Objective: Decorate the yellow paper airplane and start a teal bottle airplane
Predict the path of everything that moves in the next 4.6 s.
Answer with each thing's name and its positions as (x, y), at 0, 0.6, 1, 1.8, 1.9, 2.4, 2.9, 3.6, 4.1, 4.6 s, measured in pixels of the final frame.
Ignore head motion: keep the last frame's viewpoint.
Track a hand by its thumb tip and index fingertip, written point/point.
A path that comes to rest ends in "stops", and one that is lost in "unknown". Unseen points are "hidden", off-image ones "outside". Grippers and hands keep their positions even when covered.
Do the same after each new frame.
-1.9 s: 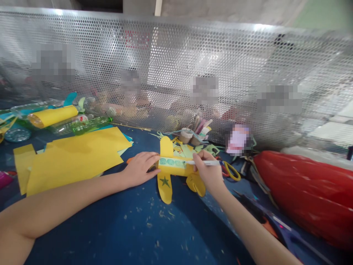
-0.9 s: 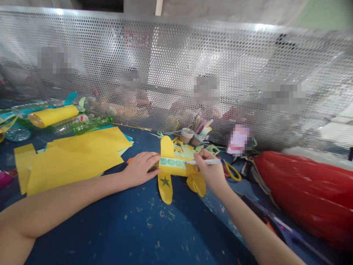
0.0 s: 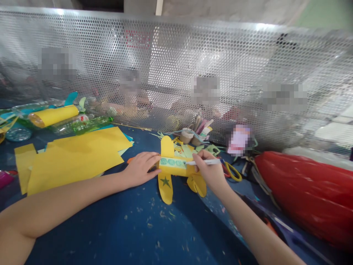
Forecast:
yellow paper bottle airplane: (175, 166) (175, 167) (175, 166) (175, 167) (175, 167) (174, 167) (174, 163) (174, 164) (172, 161) (170, 137)
white marker with blue end: (203, 162) (202, 163) (202, 163) (203, 164) (203, 163) (203, 163) (221, 157) (216, 163) (218, 164) (213, 164)
right hand: (193, 154)/(199, 164) (192, 154)/(197, 164) (192, 155)/(198, 164) (193, 156)/(199, 165) (194, 156)/(200, 165) (193, 156)/(201, 165) (213, 143)/(211, 148) (204, 151)/(204, 155) (208, 150)/(207, 154) (202, 151)/(198, 155)

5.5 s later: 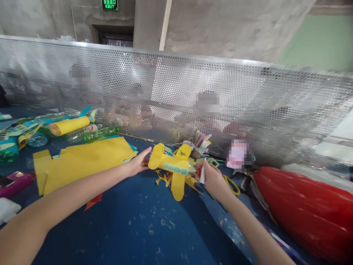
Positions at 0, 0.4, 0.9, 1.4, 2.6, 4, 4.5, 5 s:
white marker with blue end: (202, 175) (203, 173) (186, 168) (186, 170) (177, 173) (173, 173) (178, 173) (178, 173)
left hand: (152, 149)/(156, 154) (158, 162)/(157, 153) (153, 160)/(158, 155) (154, 167)/(158, 156) (160, 169)/(157, 153) (158, 166)/(158, 160) stops
right hand: (197, 173)/(197, 169) (194, 168)/(200, 167) (179, 159)/(180, 156) (179, 162)/(180, 161) (171, 165)/(172, 166) (166, 167)/(171, 173) (173, 167)/(178, 173) (172, 167)/(177, 174)

